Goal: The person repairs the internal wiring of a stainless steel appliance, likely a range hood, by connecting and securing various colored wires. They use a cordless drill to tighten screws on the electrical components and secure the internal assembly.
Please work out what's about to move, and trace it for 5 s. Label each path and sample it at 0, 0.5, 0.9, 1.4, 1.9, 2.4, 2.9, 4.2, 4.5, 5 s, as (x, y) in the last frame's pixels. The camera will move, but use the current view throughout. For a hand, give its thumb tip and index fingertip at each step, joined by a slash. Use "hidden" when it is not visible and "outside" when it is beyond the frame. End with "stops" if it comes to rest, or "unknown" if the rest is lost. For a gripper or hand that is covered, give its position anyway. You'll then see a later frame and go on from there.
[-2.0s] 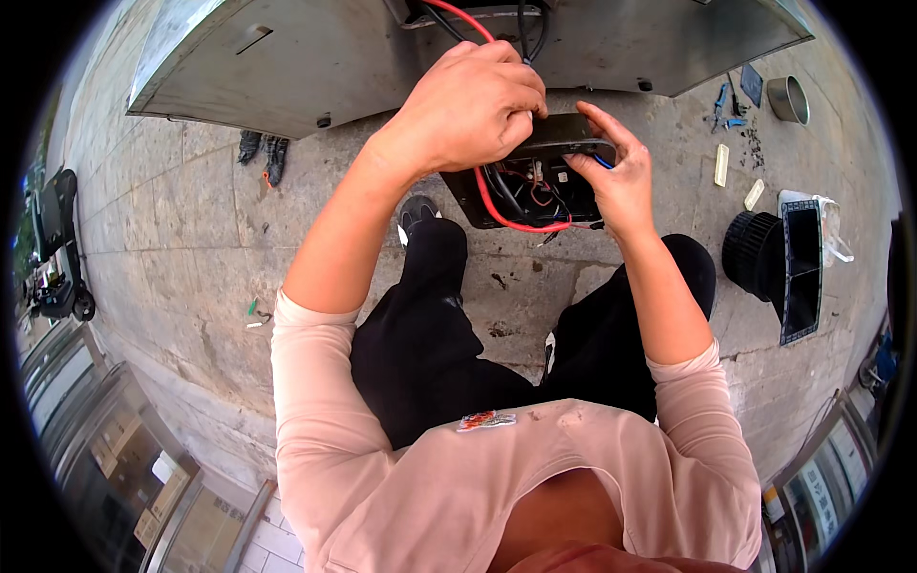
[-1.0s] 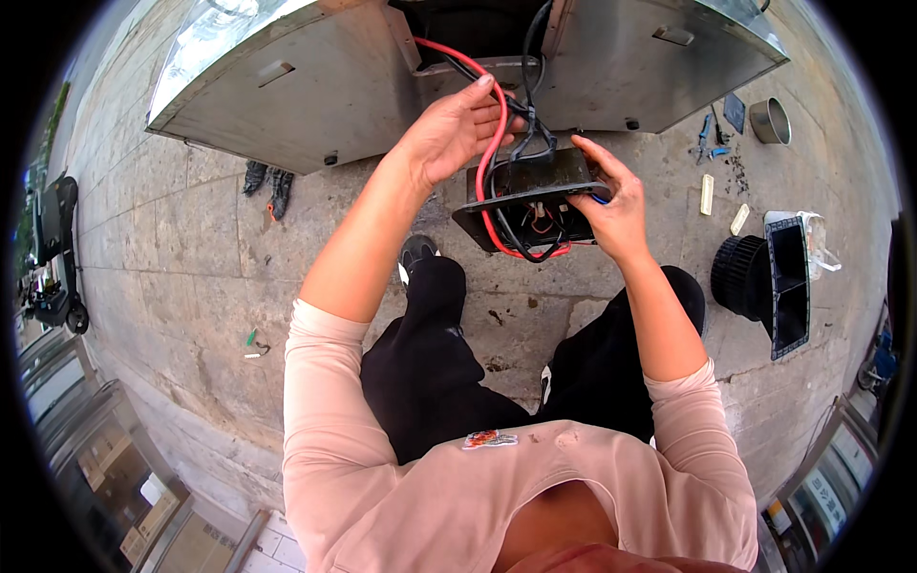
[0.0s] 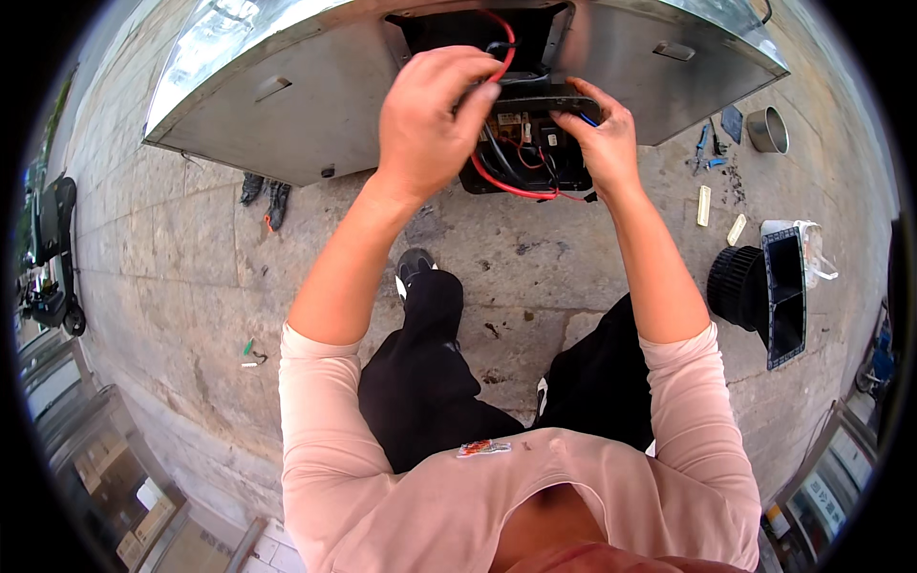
black plastic electrical box: (533, 140) (524, 131) (511, 110) (505, 102) (494, 100) (495, 98) (493, 97) (490, 137) (490, 142) (494, 148)
red and black cable bundle: (504, 66) (468, 159) (435, 95) (435, 95) (435, 95) (435, 95) (435, 95) (472, 77) (443, 105) (443, 105)
left hand: (485, 83)/(492, 66) (526, 77)/(508, 51) (415, 87)/(410, 69) (425, 92)/(446, 86) (415, 94)/(441, 91) (413, 90)/(440, 87) (408, 93)/(429, 89) (434, 150)/(422, 104) (437, 156)/(422, 111) (442, 153)/(428, 112)
right hand: (552, 112)/(568, 82) (544, 93)/(568, 75) (548, 82)/(561, 70) (544, 82)/(557, 71) (527, 91)/(533, 79) (560, 139)/(567, 131) (556, 152)/(565, 143) (500, 85)/(504, 74) (525, 81)/(520, 65) (460, 64)/(440, 53)

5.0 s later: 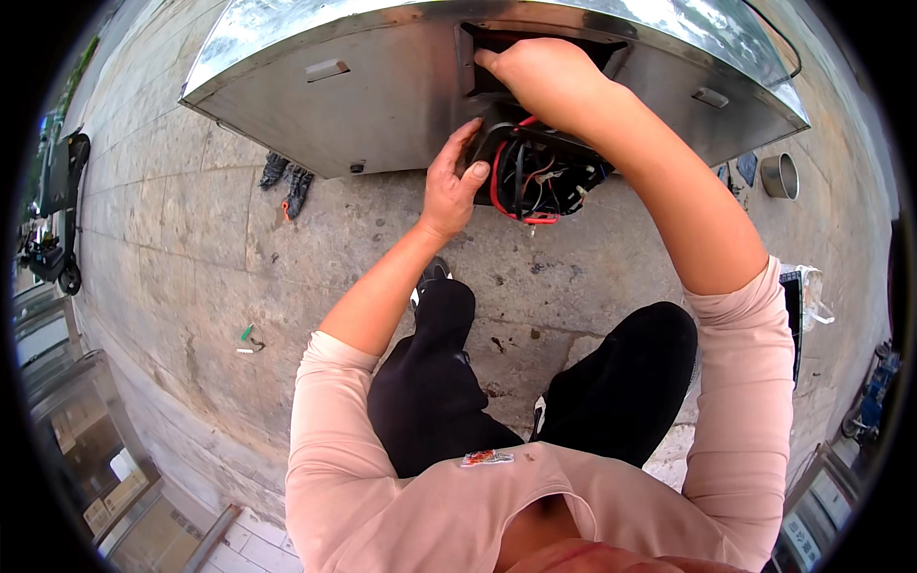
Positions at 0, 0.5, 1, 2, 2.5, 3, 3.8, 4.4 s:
black plastic electrical box: (539, 166) (536, 158) (523, 166) (520, 167) (513, 161) (506, 155) (509, 152) (512, 140)
thin blue and brown wire bunch: hidden (515, 79) (518, 86) (517, 94) (490, 73) (496, 65) (492, 64) (500, 66)
left hand: (492, 164)/(477, 122) (480, 155)/(471, 120) (462, 163)/(453, 120) (463, 169)/(450, 118) unknown
right hand: (518, 81)/(499, 67) (530, 68)/(518, 53) (522, 78)/(515, 56) (521, 89)/(509, 62) (506, 107)/(499, 84) (508, 114)/(499, 93) (505, 111)/(501, 87) (518, 107)/(517, 88)

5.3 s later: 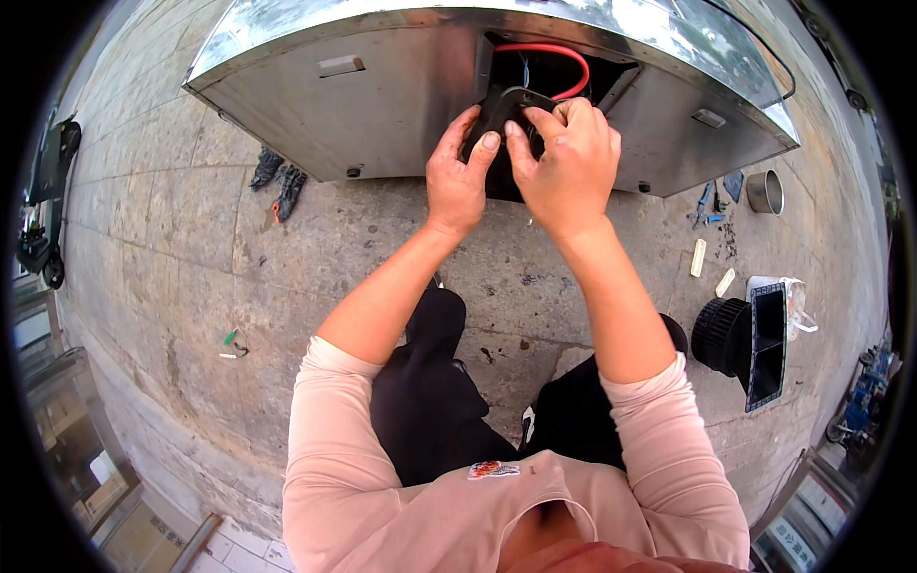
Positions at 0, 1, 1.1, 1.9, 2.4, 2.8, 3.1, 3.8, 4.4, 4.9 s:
black plastic electrical box: (513, 126) (544, 124) (540, 124) (549, 130) (541, 134) (536, 142) (538, 141) (527, 137) (543, 132) (556, 121)
red and black cable bundle: (583, 74) (583, 74) (583, 74) (583, 74) (583, 54) (553, 58) (514, 110) stops
thin blue and brown wire bunch: (526, 74) (513, 128) (512, 128) (500, 114) (499, 120) (499, 120) (499, 120) (522, 64) (540, 103) (565, 106)
left hand: (496, 134)/(480, 111) (491, 116)/(477, 96) (490, 115)/(479, 94) (479, 125)/(483, 106) (477, 120)/(480, 98) (475, 131)/(474, 109) (477, 127)/(480, 109) (480, 113)/(487, 91) (481, 123)/(473, 95) (494, 122)/(481, 90)
right hand: (515, 133)/(528, 116) (526, 162)/(535, 161) (529, 159)/(537, 157) (485, 198)/(497, 192) (586, 75)/(589, 54) (566, 66)/(562, 63) (569, 59)/(571, 61) (527, 117)/(518, 100) (558, 122)/(566, 112) (591, 128)/(594, 124)

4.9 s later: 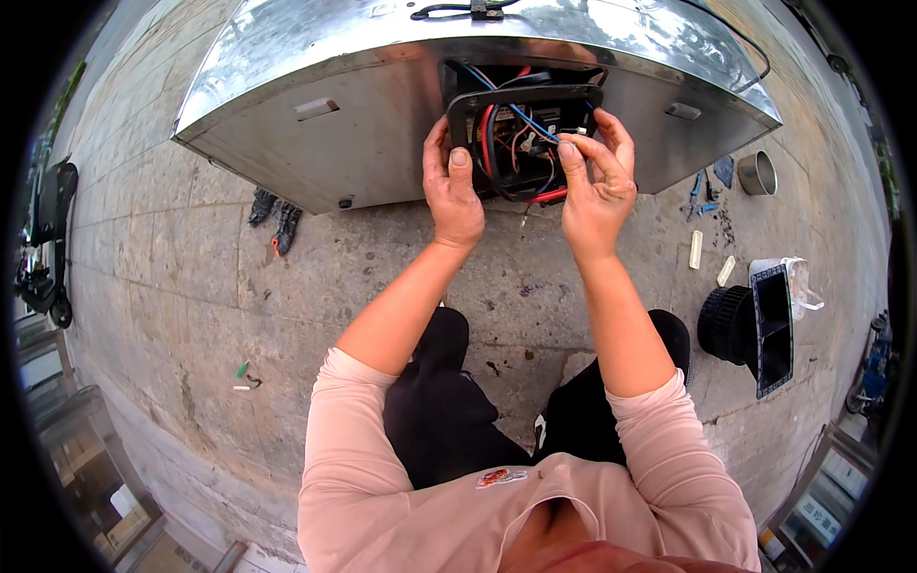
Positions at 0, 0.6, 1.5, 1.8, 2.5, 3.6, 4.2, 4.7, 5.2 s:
black plastic electrical box: (524, 140) (520, 131) (521, 116) (522, 116) (522, 114) (531, 108) (530, 111) (534, 114) (509, 107)
thin blue and brown wire bunch: (533, 123) (528, 104) (535, 94) (538, 96) (559, 86) (584, 74) (551, 91) (553, 91) (500, 111)
left hand: (463, 150)/(451, 117) (450, 125)/(454, 115) (467, 116)/(445, 110) (475, 121)/(450, 107) (496, 148)/(503, 137) (502, 146)/(502, 133) (502, 138)/(503, 127) (504, 137)/(502, 123) (494, 132)/(504, 131)
right hand: (559, 142)/(562, 137) (560, 128)/(564, 119) (561, 115)/(565, 108) (568, 111)/(569, 104) (586, 112)/(585, 103) (610, 105)/(607, 99) (578, 112)/(580, 108) (575, 115)/(578, 110) (534, 151)/(544, 141)

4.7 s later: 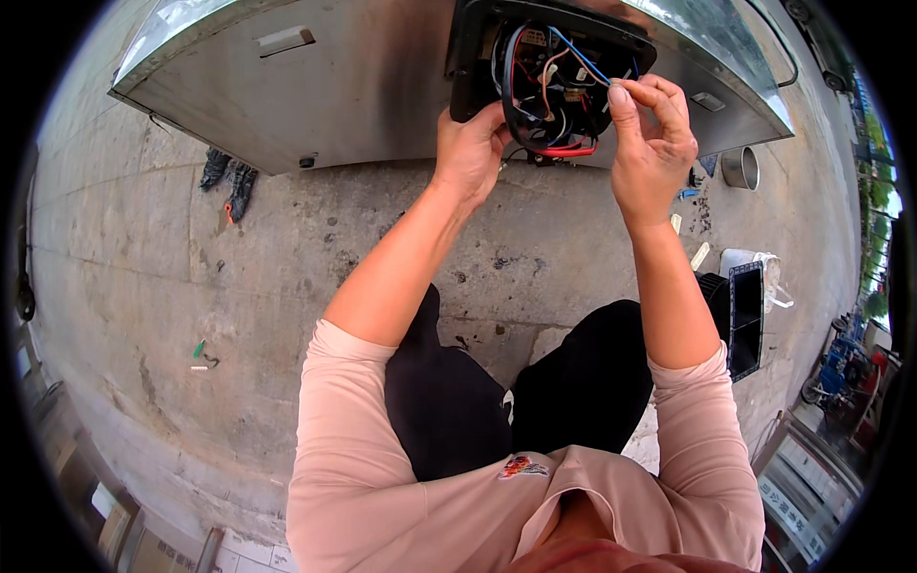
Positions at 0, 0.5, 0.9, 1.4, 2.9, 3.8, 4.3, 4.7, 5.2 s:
black plastic electrical box: (550, 77) (519, 66) (492, 57) (475, 60) (519, 80) (482, 76) (487, 67) (479, 68) (492, 66)
thin blue and brown wire bunch: (580, 56) (533, 68) (540, 72) (512, 101) (479, 95) (457, 78) (521, 93) stops
left hand: (511, 99)/(510, 83) (500, 92)/(508, 92) (473, 89)/(488, 90) (438, 85)/(457, 88) (473, 91)/(487, 95) (457, 87)/(468, 99) outside outside outside
right hand: (609, 88)/(612, 82) (561, 122)/(577, 113) (558, 125)/(566, 122) (525, 164)/(524, 159) (601, 153)/(568, 167) (494, 111)/(483, 109) (500, 105)/(490, 111) (494, 101)/(495, 95) (506, 98)/(512, 89)

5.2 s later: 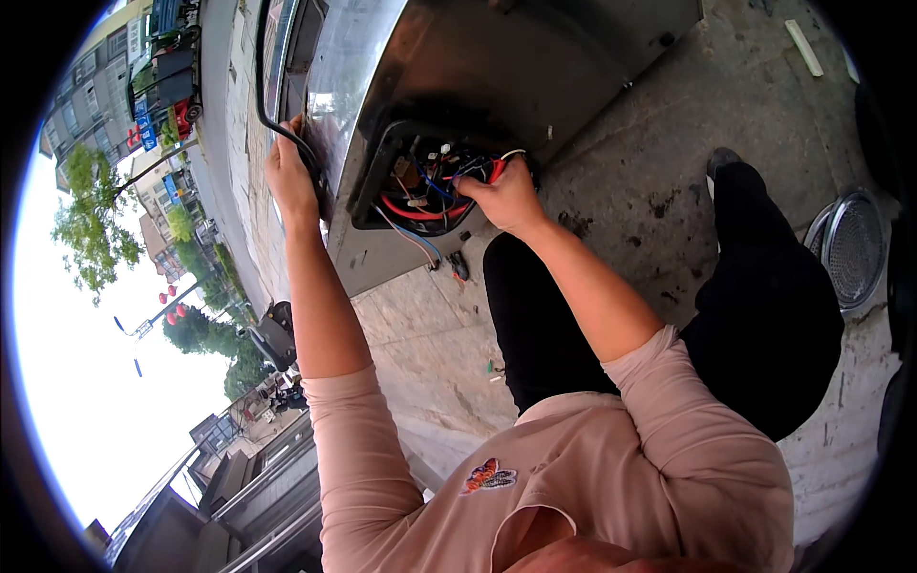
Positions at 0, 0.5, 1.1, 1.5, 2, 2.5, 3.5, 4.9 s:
black plastic electrical box: (427, 178) (426, 173) (457, 162) (446, 161) (449, 162) (440, 169) (459, 169) (472, 149)
left hand: (283, 124)/(305, 118) (285, 123)/(305, 120) (394, 177)/(372, 157) (387, 168)/(368, 157) (395, 181)/(364, 177) (377, 219)/(354, 217) (384, 220)/(362, 224) (418, 204)/(381, 161)
right hand: (458, 179)/(461, 160) (455, 181)/(457, 160) (461, 176)/(463, 164) (460, 174)/(462, 154) (473, 174)/(472, 158) (483, 170)/(483, 159) (498, 162)/(496, 141) (492, 170)/(495, 154)

